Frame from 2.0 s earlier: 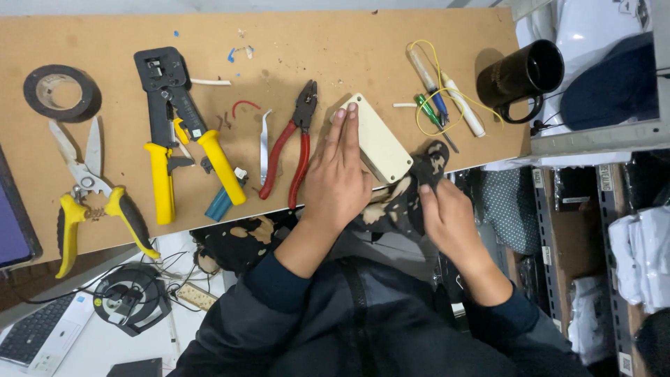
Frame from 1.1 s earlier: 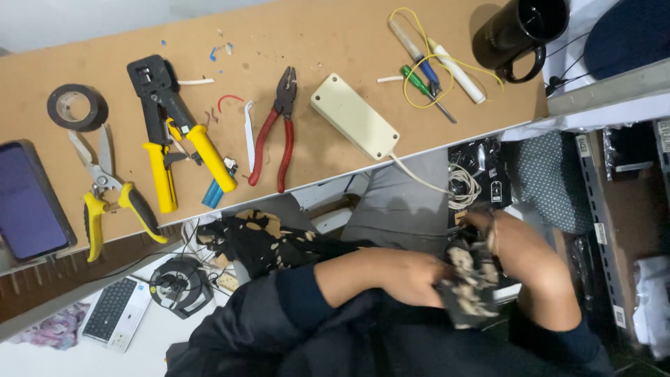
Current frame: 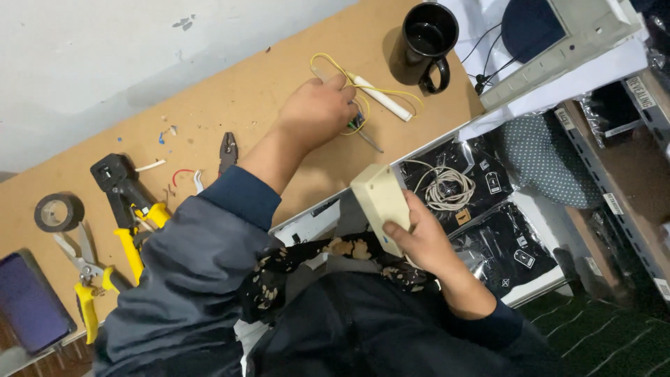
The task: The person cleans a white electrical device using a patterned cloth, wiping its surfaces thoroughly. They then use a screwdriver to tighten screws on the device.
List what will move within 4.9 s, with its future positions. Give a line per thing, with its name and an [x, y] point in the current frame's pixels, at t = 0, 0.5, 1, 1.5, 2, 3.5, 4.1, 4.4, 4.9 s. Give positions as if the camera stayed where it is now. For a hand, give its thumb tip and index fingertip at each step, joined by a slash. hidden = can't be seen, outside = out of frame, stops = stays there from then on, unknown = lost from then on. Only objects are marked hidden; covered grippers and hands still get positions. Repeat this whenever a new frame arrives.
cream plastic power strip: [383, 207] [389, 197] [386, 186] [326, 157] [349, 156] [327, 120] [321, 126] [321, 134] [303, 149]
green-handled screwdriver: [359, 130] [364, 99] [344, 86] [157, 116] [301, 256] [257, 143] [232, 132] [266, 161] [278, 181]
white pen-shaped probe: [383, 99] [370, 89] [371, 89] [352, 76] stops
thin yellow wire: [361, 89] [361, 86] [357, 76] [306, 88] stops
small metal clip: hidden [363, 105] [287, 108] [172, 112] [310, 253] [261, 142] [252, 151] [246, 157] [236, 167]
left hand: [342, 120]/[346, 112] [341, 99]/[339, 92] [330, 73]/[328, 79] [154, 127]/[142, 121] [298, 265]/[293, 256] [257, 143]/[260, 137] [236, 141]/[237, 124] [256, 173]/[270, 159] [267, 182]/[287, 192]
right hand: [384, 224]/[389, 195] [387, 205]/[400, 186] [383, 194]/[393, 169] [329, 169]/[326, 123] [344, 160]/[333, 127] [313, 118]/[305, 88] [311, 124]/[295, 75] [313, 150]/[302, 101] [289, 169]/[275, 139]

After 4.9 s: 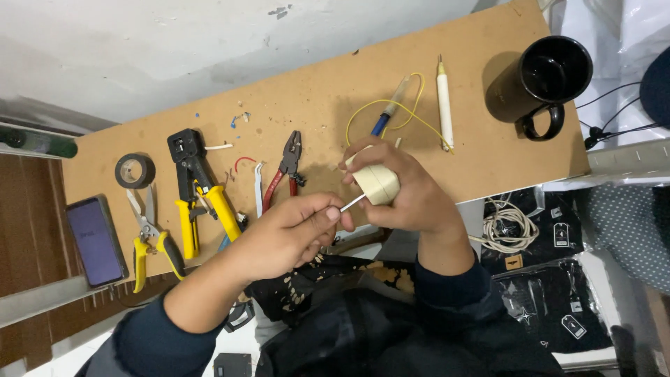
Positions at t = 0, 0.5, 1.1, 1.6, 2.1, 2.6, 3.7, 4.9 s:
cream plastic power strip: [377, 184] [371, 183] [358, 193] [353, 189] [347, 197] [351, 189] [352, 197] [386, 197]
green-handled screwdriver: [341, 209] [347, 185] [316, 221] [333, 201] [316, 220] [333, 196] [332, 183] [334, 199]
left hand: [330, 209]/[349, 224] [329, 208]/[339, 195] [308, 217]/[325, 232] [309, 230]/[317, 207] [306, 220]/[318, 238] [300, 223]/[315, 192] [301, 203]/[310, 182] [322, 218]/[333, 196]
right hand: [357, 202]/[352, 170] [347, 194]/[341, 157] [335, 210]/[333, 176] [343, 201]/[334, 171] [330, 206]/[324, 188] [336, 195]/[332, 169] [336, 187]/[332, 158] [399, 215]/[365, 164]

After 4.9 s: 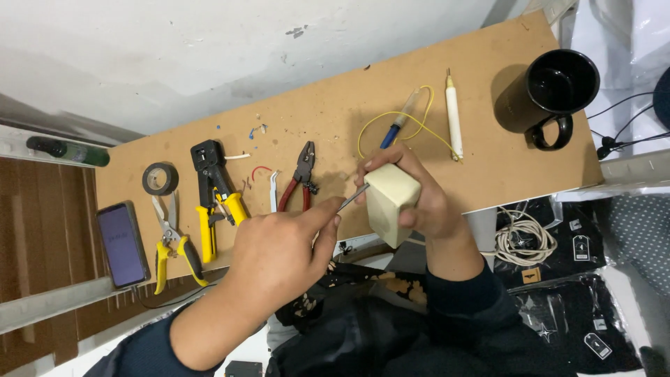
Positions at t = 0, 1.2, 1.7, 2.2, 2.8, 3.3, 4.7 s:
cream plastic power strip: [392, 203] [381, 236] [361, 262] [362, 250] [365, 271] [366, 261] [416, 197]
green-handled screwdriver: [342, 205] [345, 235] [329, 260] [329, 263] [329, 267] [338, 252] [362, 281]
left hand: [331, 223]/[342, 202] [320, 257]/[327, 245] [319, 259]/[322, 284] [311, 261]/[321, 240] [319, 266]/[326, 289] [310, 271]/[326, 248] [350, 291]/[361, 278]
right hand: [403, 220]/[372, 171] [358, 205]/[356, 238] [332, 233]/[345, 264] [336, 221]/[345, 252] [343, 240]/[339, 272] [346, 231]/[346, 257] [431, 216]/[388, 164]

